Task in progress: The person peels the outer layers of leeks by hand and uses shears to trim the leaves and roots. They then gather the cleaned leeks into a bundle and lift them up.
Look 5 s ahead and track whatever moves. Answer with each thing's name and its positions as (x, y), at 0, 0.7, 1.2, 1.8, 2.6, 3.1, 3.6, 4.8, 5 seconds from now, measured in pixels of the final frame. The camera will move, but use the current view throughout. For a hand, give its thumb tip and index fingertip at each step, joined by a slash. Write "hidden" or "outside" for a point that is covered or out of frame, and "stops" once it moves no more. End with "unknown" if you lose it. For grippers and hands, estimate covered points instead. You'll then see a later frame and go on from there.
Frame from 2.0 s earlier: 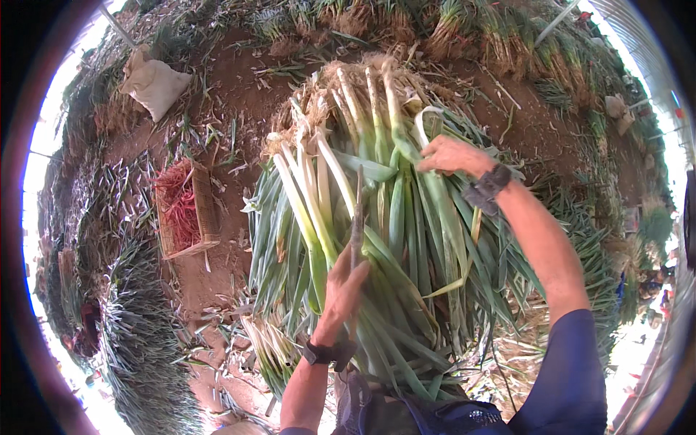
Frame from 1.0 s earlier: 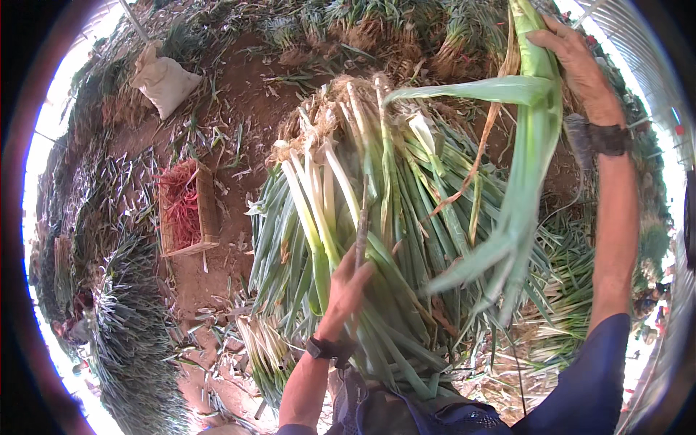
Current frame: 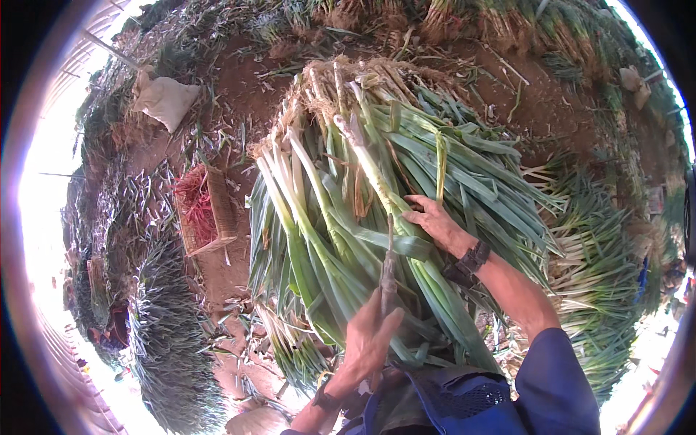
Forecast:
metal peeling tool with hose: (388, 274) (388, 297) (364, 288) (380, 292) (368, 191) (376, 217) (308, 201) (382, 227) (387, 233)
leek: (405, 223) (418, 244) (415, 243) (423, 247) (425, 265) (429, 263) (318, 268) (321, 246) (321, 246)
leek: hidden hidden hidden hidden hidden hidden hidden (425, 201) (429, 230)
left hand: (397, 307)/(386, 283) (390, 338)/(378, 309) (376, 326)/(359, 298) (387, 339)/(374, 304) (380, 192)/(371, 200) (376, 235)/(367, 221) (322, 230)/(326, 223) (393, 249)/(381, 236) (401, 255)/(390, 244)
right hand: (403, 212)/(403, 197) (391, 192)/(393, 172) (403, 263)/(413, 216) (434, 254)/(425, 246) (438, 294)/(432, 275) (438, 292)/(434, 258) (348, 300)/(338, 280) (422, 219)/(426, 189) (428, 252)/(425, 220)

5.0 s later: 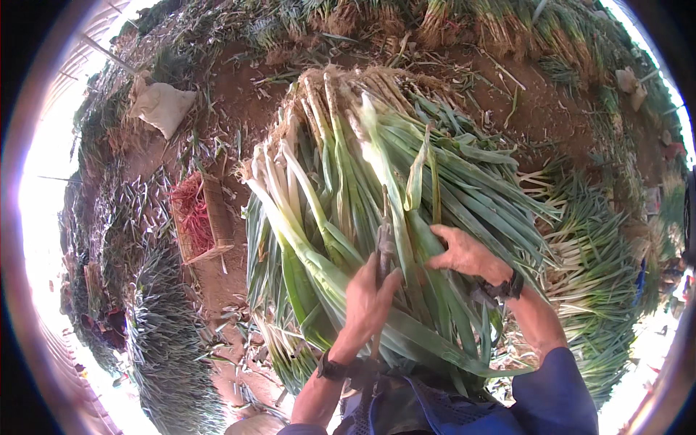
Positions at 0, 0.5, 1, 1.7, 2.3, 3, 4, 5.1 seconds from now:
metal peeling tool with hose: (384, 248) (375, 260) (378, 217) (310, 238) (351, 228) (400, 259) (389, 192) (320, 248)
leek: (426, 241) (436, 260) (442, 287) (391, 260) (402, 230) stops
leek: hidden hidden hidden hidden (407, 154) (427, 233) (450, 253) (377, 277)
left hand: (398, 270)/(387, 258) (385, 282)/(375, 264) (388, 229)/(382, 229) (326, 260)/(319, 242) (364, 260)/(356, 242) (412, 282)/(402, 268) (404, 202)/(391, 208) (340, 269)/(316, 245)
right hand: (425, 266)/(423, 232) (447, 288)/(446, 252) (453, 311)/(451, 277) (391, 310)/(377, 271) (403, 161)/(410, 135) (432, 252)/(445, 229) (457, 271)/(447, 257) (396, 296)/(395, 277)

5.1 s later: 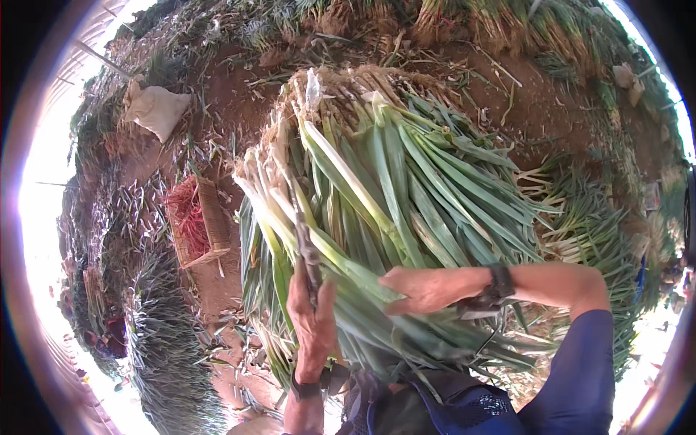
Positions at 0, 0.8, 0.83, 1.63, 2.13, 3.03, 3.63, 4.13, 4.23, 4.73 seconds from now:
metal peeling tool with hose: (309, 256) (362, 262) (364, 260) (411, 289) (365, 208) (391, 222) (260, 263) (324, 251) (326, 250) (368, 251)
leek: (370, 283) (354, 259) stops
leek: hidden (420, 150) (422, 157) (444, 240) (433, 245) (461, 275) (351, 296) (330, 285) stops
leek: hidden hidden hidden hidden hidden hidden hidden (415, 169) (404, 170) (425, 204)
left hand: (329, 277)/(305, 253) (379, 298)/(360, 269) (379, 298)/(360, 268) (420, 328)/(402, 301) (380, 223)/(375, 229) (400, 244)/(395, 244) (279, 267)/(284, 257) (340, 273)/(336, 263) (339, 278)/(328, 259) (381, 290)/(364, 264)
right hand: (389, 303)/(388, 282) (414, 161)/(425, 148) (415, 169)/(427, 156) (461, 252)/(443, 239) (438, 265)/(441, 245) (469, 294)/(483, 288) (359, 319)/(375, 306) (405, 158)/(409, 144) (393, 161)/(403, 142) (425, 220)/(432, 184)

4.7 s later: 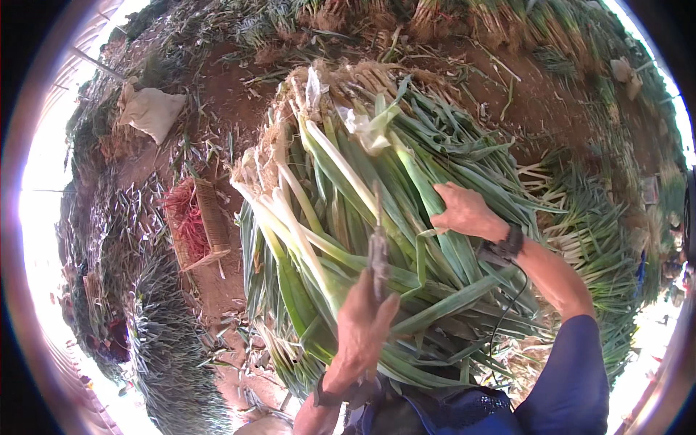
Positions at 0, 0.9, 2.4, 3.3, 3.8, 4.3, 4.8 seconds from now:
metal peeling tool with hose: (377, 256) (421, 248) (402, 253) (343, 247) (383, 253) (399, 256) (426, 261)
leek: (433, 204) (452, 246) (457, 219) (377, 259) stops
leek: hidden hidden hidden (436, 171) (443, 170) (439, 162) (454, 221)
left hand: (392, 295)/(373, 268) (433, 272)/(420, 266) (417, 281)/(409, 264) (359, 281)/(356, 267) (400, 291)/(381, 261) (417, 290)/(398, 266) (439, 293)/(423, 274)
right hand: (432, 220)/(439, 184) (472, 259)/(461, 244) (462, 235)/(465, 211) (413, 218)/(415, 208) (437, 175)/(444, 161) (422, 169)/(433, 147) (455, 242)/(470, 212)

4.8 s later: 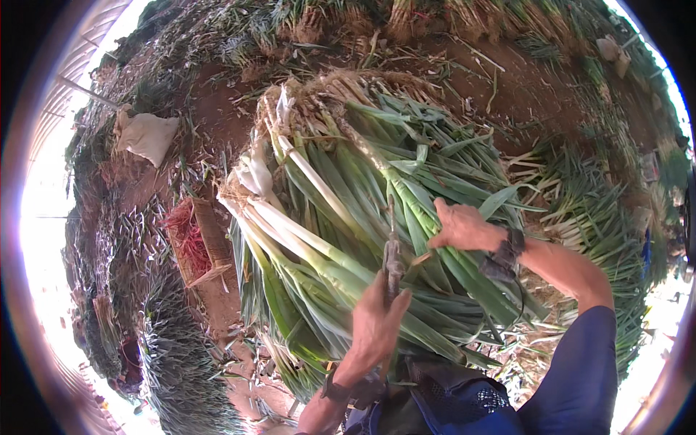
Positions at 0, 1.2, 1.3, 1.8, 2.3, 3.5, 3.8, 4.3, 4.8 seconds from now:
metal peeling tool with hose: (391, 261) (388, 235) (374, 220) (404, 304) (359, 265) (249, 271) (260, 246) stops
leek: (359, 231) (359, 231) (359, 231) (359, 231) (359, 231) (359, 231) (359, 231) (360, 214) (312, 216)
leek: (426, 220) (440, 262) (440, 263) (449, 253) (433, 308) (350, 272) (342, 258) stops
left hand: (405, 292)/(392, 274) (398, 247)/(393, 244) (387, 223)/(381, 229) (408, 341)/(399, 316) (370, 281)/(366, 277) (264, 278)/(253, 267) (272, 253)/(256, 252) (280, 264)/(274, 263) (289, 252)/(284, 246)
right hand: (432, 240)/(445, 209) (449, 293)/(452, 246) (451, 294)/(453, 248) (467, 282)/(460, 241) (450, 336)/(451, 292) (388, 282)/(390, 249) (379, 234)/(381, 221) (381, 212)/(382, 195) (325, 215)/(332, 203)

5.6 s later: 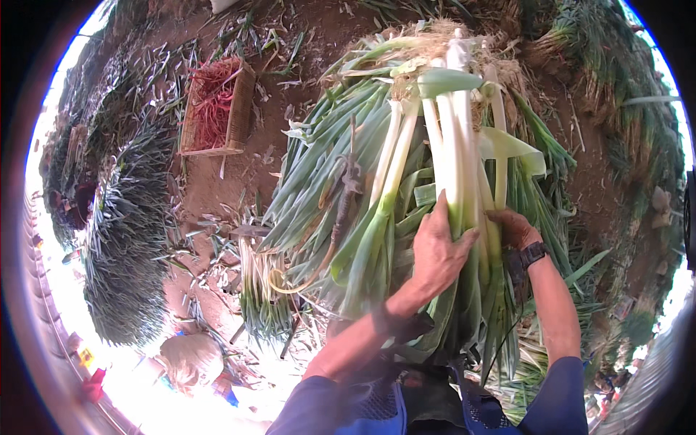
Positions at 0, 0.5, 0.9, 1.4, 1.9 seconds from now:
bundle of peeled leeks: (462, 207) (440, 220) (439, 222) (479, 224) (506, 270)
left hand: (468, 226)/(441, 187) (408, 188)/(377, 165) (399, 193)/(372, 176) (484, 247)/(452, 213) (509, 296)/(491, 244)
right hand: (485, 210)/(473, 205) (480, 205)/(467, 206) (473, 205)/(460, 204) (511, 222)/(486, 209) (519, 282)/(514, 255)

